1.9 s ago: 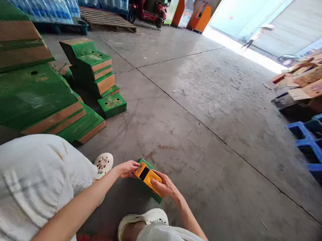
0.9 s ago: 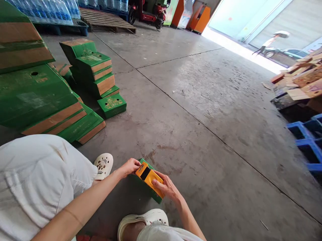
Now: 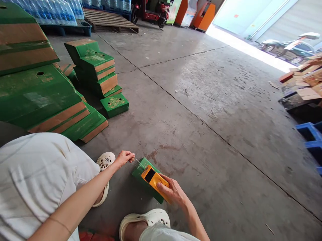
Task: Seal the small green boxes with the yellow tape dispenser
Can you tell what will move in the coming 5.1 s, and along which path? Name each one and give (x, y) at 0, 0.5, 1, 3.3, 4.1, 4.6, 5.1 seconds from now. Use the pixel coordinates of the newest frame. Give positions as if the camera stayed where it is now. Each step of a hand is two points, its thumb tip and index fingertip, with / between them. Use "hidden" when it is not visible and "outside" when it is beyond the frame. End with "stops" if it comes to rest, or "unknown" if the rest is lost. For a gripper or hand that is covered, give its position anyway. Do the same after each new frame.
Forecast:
yellow tape dispenser: (155, 181) (153, 178) (151, 174) (157, 183) (169, 194) (167, 195) (173, 204)
small green box: (147, 183) (147, 183) (147, 183) (156, 177) (160, 178) (164, 185) (168, 188)
left hand: (137, 154)/(134, 158) (136, 156)/(133, 158) (138, 158)/(137, 160) (139, 184)/(150, 162) (144, 188)/(155, 166) (146, 192)/(156, 168) (152, 197)/(162, 176)
right hand: (158, 183)/(155, 175) (153, 178)/(153, 173) (151, 174)/(151, 173) (158, 182)/(158, 178) (168, 192)/(166, 186) (167, 194)/(166, 189) (177, 207)/(173, 198)

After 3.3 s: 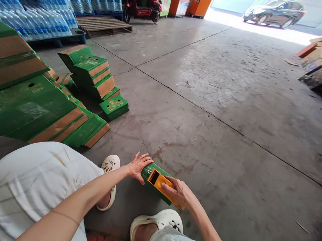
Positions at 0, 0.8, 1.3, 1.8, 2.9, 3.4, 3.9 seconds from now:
yellow tape dispenser: (162, 184) (175, 195) (174, 196) (180, 207) (191, 216) (215, 239) (197, 221)
small green box: (155, 179) (158, 180) (160, 182) (161, 184) (159, 186) (161, 188) (162, 189)
left hand: (144, 186)/(153, 161) (150, 190)/(159, 166) (152, 193)/(161, 168) (158, 199)/(168, 176) (165, 204)/(175, 184) (164, 205)/(176, 186) (165, 212)/(182, 195)
right hand: (162, 183)/(163, 178) (173, 194)/(172, 186) (173, 195)/(173, 190) (184, 209)/(181, 199) (191, 219)/(188, 208) outside/(212, 228) (199, 223)/(200, 218)

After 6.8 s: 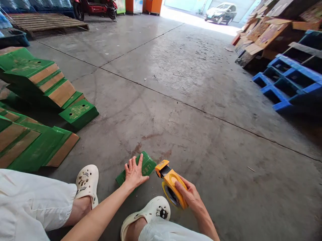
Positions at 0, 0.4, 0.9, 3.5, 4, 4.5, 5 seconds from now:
yellow tape dispenser: (172, 185) (158, 191) (157, 193) (162, 201) (147, 186) (140, 174) (137, 176)
small green box: (136, 171) (132, 170) (132, 170) (131, 165) (126, 161) (126, 156) (128, 154)
left hand: (144, 176)/(141, 155) (144, 165)/(142, 173) (132, 159)/(130, 161) (129, 178)/(131, 153) (123, 165)/(124, 148) (117, 151)/(121, 145) (127, 172)/(127, 148)
right hand: (174, 180)/(169, 173) (164, 189)/(154, 178) (157, 196)/(152, 180) (164, 211)/(156, 192) (146, 189)/(144, 176) (139, 176)/(140, 165) (136, 178)/(138, 166)

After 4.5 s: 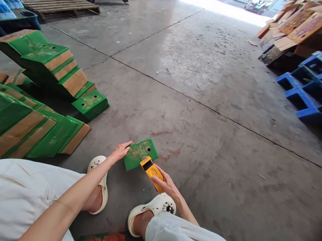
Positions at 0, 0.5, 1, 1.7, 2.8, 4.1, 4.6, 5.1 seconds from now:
yellow tape dispenser: (153, 173) (150, 173) (155, 196) (149, 182) (150, 175) hidden hidden (158, 182)
small green box: (140, 154) (142, 152) (142, 153) (141, 152) (140, 143) (141, 153) stops
left hand: (129, 147)/(133, 142) (137, 168)/(139, 145) (135, 168)/(140, 146) (135, 166)/(140, 144) (134, 154)/(138, 132) (147, 147)/(145, 140) (147, 148)/(145, 140) (146, 154)/(144, 138)
right hand: (153, 176)/(152, 164) (151, 178)/(151, 165) (156, 194)/(155, 181) (150, 177)/(148, 169) (155, 179)/(155, 169) unknown

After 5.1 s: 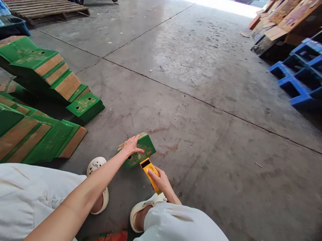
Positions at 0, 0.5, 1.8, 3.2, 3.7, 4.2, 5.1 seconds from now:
yellow tape dispenser: (151, 174) (154, 182) (162, 175) stops
small green box: (137, 150) (138, 151) (141, 151) (141, 154) (138, 146) (140, 154) (141, 155)
left hand: (143, 151)/(140, 135) (142, 152)/(139, 137) (142, 149)/(141, 138) (131, 143)/(131, 144) (125, 143)/(124, 144) (130, 154)/(124, 144) (130, 148)/(128, 145)
right hand: (149, 170)/(148, 168) (149, 171)/(148, 169) (142, 152)/(142, 157) (155, 147)/(160, 143) (152, 145)/(154, 137) (139, 167)/(136, 156) (154, 150)/(154, 145)

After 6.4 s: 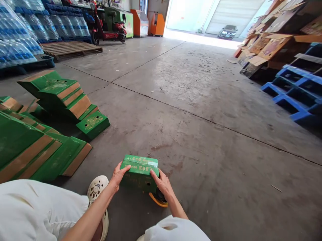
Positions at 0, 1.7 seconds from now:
small green box: (139, 172) (130, 213)
left hand: (130, 163)/(126, 160) (134, 215)/(132, 196)
right hand: (152, 170)/(151, 168) (179, 208)/(175, 193)

